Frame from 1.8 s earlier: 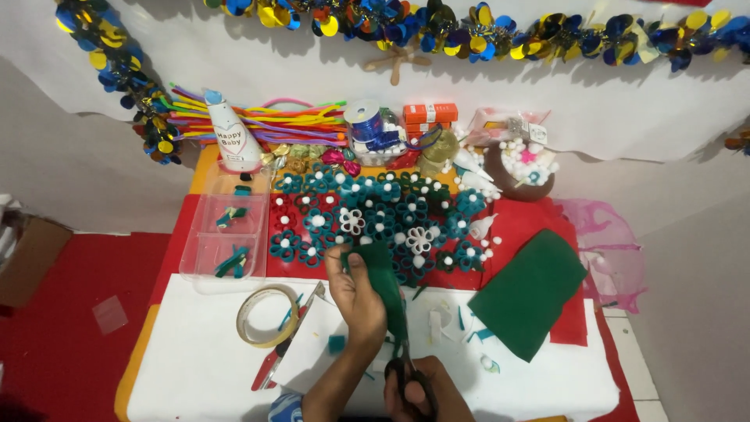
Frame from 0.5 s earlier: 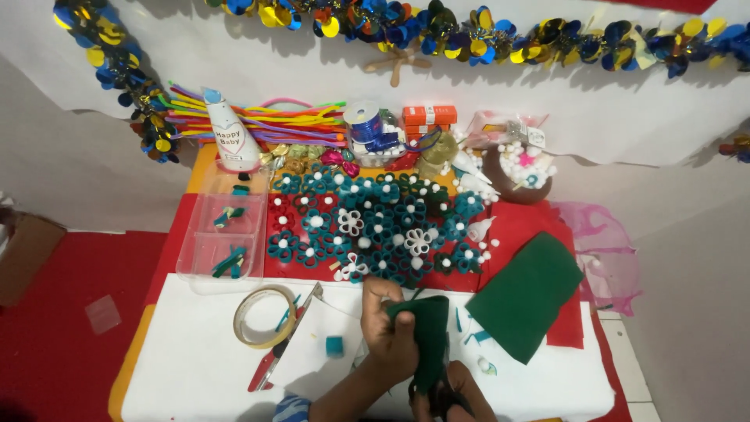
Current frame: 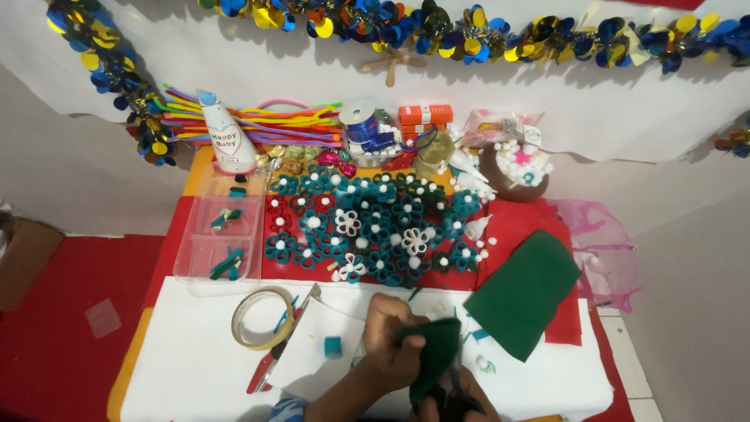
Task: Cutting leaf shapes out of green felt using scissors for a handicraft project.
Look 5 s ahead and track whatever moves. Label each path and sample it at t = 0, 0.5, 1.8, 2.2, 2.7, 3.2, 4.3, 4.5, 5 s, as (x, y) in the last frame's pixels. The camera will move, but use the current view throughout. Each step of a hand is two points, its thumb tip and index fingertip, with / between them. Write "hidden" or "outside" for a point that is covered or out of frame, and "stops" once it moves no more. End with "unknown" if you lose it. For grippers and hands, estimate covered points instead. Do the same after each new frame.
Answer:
small dark green felt piece: (434, 349) (425, 351) (401, 353) (400, 353) (405, 365) (409, 373) (398, 346) stops
black-handled scissors: (455, 393) (517, 363) (452, 371) (456, 375) (453, 381) (452, 381) (451, 370) stops
left hand: (419, 336)/(411, 324) (418, 329)/(407, 324) (423, 346)/(421, 345) (426, 343)/(415, 354) (431, 353)/(429, 354) (430, 354)/(415, 373) (412, 349)/(413, 303) (414, 347)/(407, 303) (423, 354)/(409, 307)
right hand: (450, 389)/(428, 388) (493, 373)/(472, 373) (451, 407)/(442, 391) (455, 393)/(455, 405) (450, 403)/(454, 405) (461, 397)/(452, 404) (437, 396)/(436, 389) (436, 409)/(440, 390) (446, 400)/(445, 399)

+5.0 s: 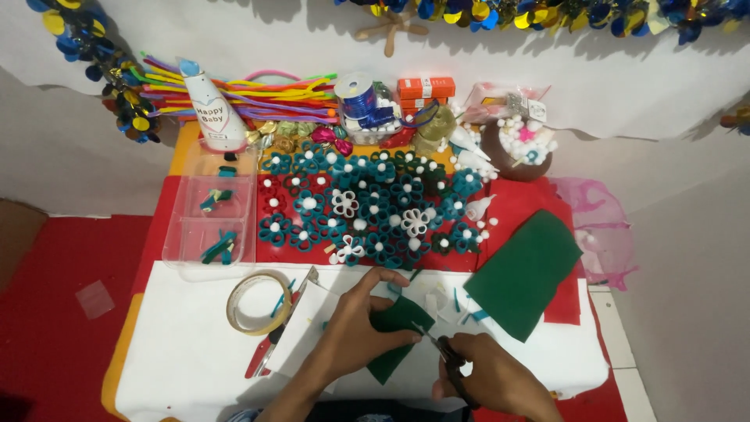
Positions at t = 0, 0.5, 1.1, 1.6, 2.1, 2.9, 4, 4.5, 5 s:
small dark green felt piece: (398, 329) (399, 329) (393, 336) (400, 351) (397, 353) (388, 324) (395, 325) (389, 321) (392, 326)
left hand: (420, 336)/(405, 289) (419, 329)/(418, 324) (420, 339)/(417, 335) (420, 336)/(422, 348) (419, 344)/(420, 355) (400, 331)/(404, 299) (410, 329)/(403, 297) (404, 326)/(395, 295) (411, 329)/(400, 300)
right hand: (442, 380)/(442, 379) (434, 388)/(452, 380) (430, 386)/(451, 382) (441, 385)/(450, 384) (440, 376)/(445, 383) (440, 379)/(442, 380) (431, 384)/(449, 379) (442, 377)/(440, 385) (426, 391)/(445, 378)

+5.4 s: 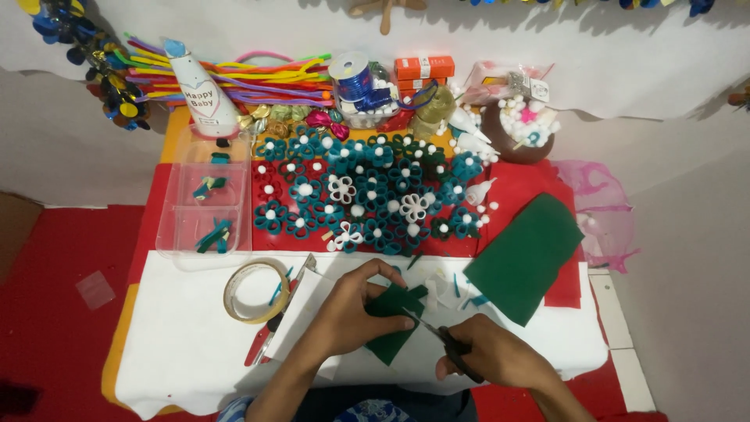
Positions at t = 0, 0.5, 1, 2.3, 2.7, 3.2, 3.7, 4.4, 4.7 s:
small dark green felt piece: (393, 316) (400, 325) (400, 335) (394, 328) (390, 304) (397, 304) (396, 302) (400, 310) (401, 309)
left hand: (412, 320)/(399, 289) (419, 330)/(409, 296) (413, 317)/(403, 330) (408, 313)/(392, 323) (397, 314)/(391, 272) (408, 315)/(397, 276) (411, 308)/(396, 273) (416, 317)/(405, 275) (418, 318)/(408, 275)
right hand: (435, 369)/(454, 372) (438, 380)/(465, 373) (443, 378)/(462, 379) (427, 350)/(441, 361) (440, 373)/(442, 362) (425, 374)/(451, 356) (428, 371)/(454, 358) (428, 369)/(445, 362) (429, 358)/(450, 362)

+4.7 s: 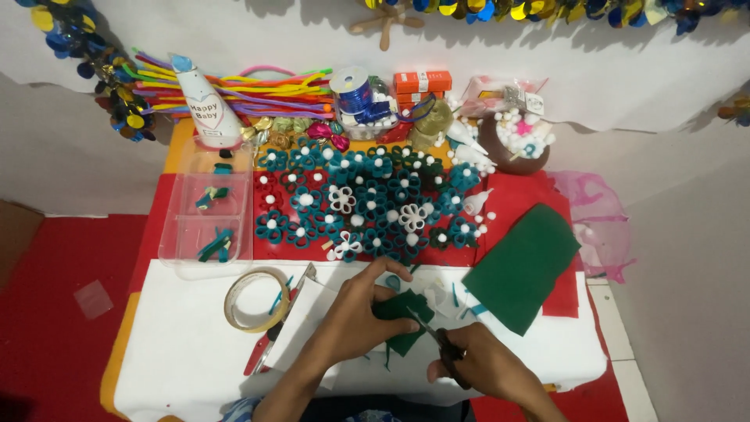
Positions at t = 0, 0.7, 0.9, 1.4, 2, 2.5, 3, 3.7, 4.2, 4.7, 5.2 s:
small dark green felt piece: (401, 316) (406, 328) (397, 334) (394, 320) (402, 290) (405, 287) (394, 285) (402, 291) (404, 303) (394, 299) (400, 293)
black-handled scissors: (442, 342) (435, 348) (437, 342) (432, 321) (448, 308) (403, 349) (404, 341) (409, 339) (411, 343) (411, 345) (399, 347)
left hand: (417, 326)/(408, 283) (421, 345)/(415, 301) (414, 346)/(409, 301) (401, 327)/(397, 281) (395, 291)/(390, 299) (392, 289)/(393, 291) (392, 288)/(395, 293) (397, 300)/(387, 313) (399, 314)/(393, 321) (386, 304)/(384, 307) (393, 304)/(385, 301)
right hand: (428, 366)/(450, 370) (425, 374)/(449, 371) (421, 365)/(439, 372) (413, 336)/(407, 323) (430, 314)/(419, 318) (387, 367)/(382, 361) (397, 373)/(394, 368) (403, 370)/(398, 369) (408, 368)/(401, 369) (414, 371)/(401, 371) (403, 384)/(391, 371)

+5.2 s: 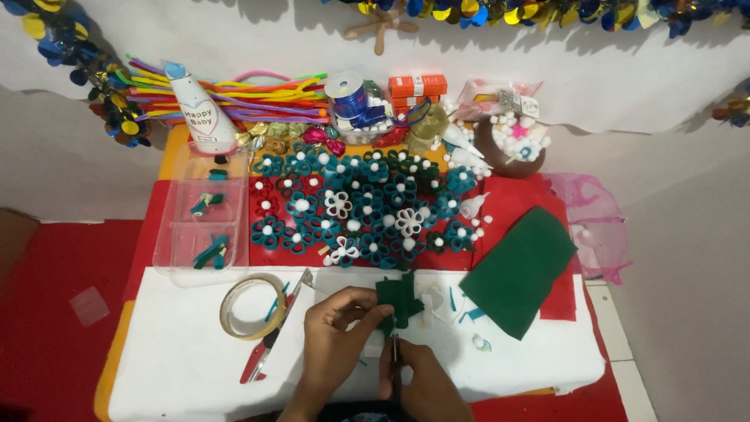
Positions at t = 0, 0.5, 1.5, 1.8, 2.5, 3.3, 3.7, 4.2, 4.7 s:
black-handled scissors: (395, 352) (401, 350) (407, 357) (410, 357) (424, 348) (448, 317) (417, 327) (418, 316) (508, 301)
left hand: (388, 309)/(380, 306) (389, 308)/(383, 304) (399, 320)/(392, 318) (403, 324)/(396, 329) (389, 304)/(390, 297) (430, 317)/(424, 285) (411, 303)/(416, 313) (409, 298)/(416, 301) (304, 298)/(240, 269)
right hand: (399, 389)/(387, 377) (398, 383)/(390, 384) (400, 376)/(398, 379) (409, 371)/(396, 368) (429, 344)/(417, 383) (457, 318)/(447, 306) (425, 332)/(410, 337) (420, 331)/(427, 305) (493, 321)/(513, 307)

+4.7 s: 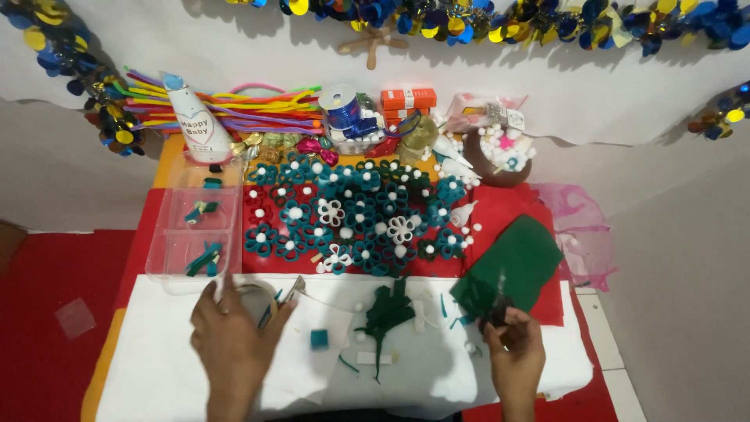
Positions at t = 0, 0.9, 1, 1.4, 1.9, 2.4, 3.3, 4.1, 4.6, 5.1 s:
black-handled scissors: (498, 307) (428, 321) (417, 316) (417, 315) (427, 315) (428, 306) (425, 305) (422, 308) (429, 334) (434, 324)
roll of yellowish tape: (252, 304) (362, 290) (365, 295) (368, 292) (366, 288) (367, 291) (365, 293) (360, 297) (369, 312) (369, 313)
left hand: (298, 304)/(234, 275) (374, 300)/(343, 261) (384, 298)/(350, 261) (395, 317)/(371, 258) (391, 325)/(365, 249) (392, 317)/(362, 256) (391, 319)/(358, 264) (388, 323)/(349, 264) (397, 329)/(370, 285) (403, 342)/(361, 308)
right hand: (485, 328)/(504, 313) (387, 318)/(401, 279) (382, 313)/(396, 284) (381, 315)/(390, 299) (398, 299)/(400, 286) (400, 294)/(405, 286) (398, 300)/(404, 297) (393, 300)/(400, 294) (399, 324)/(406, 324) (397, 323)/(407, 322)

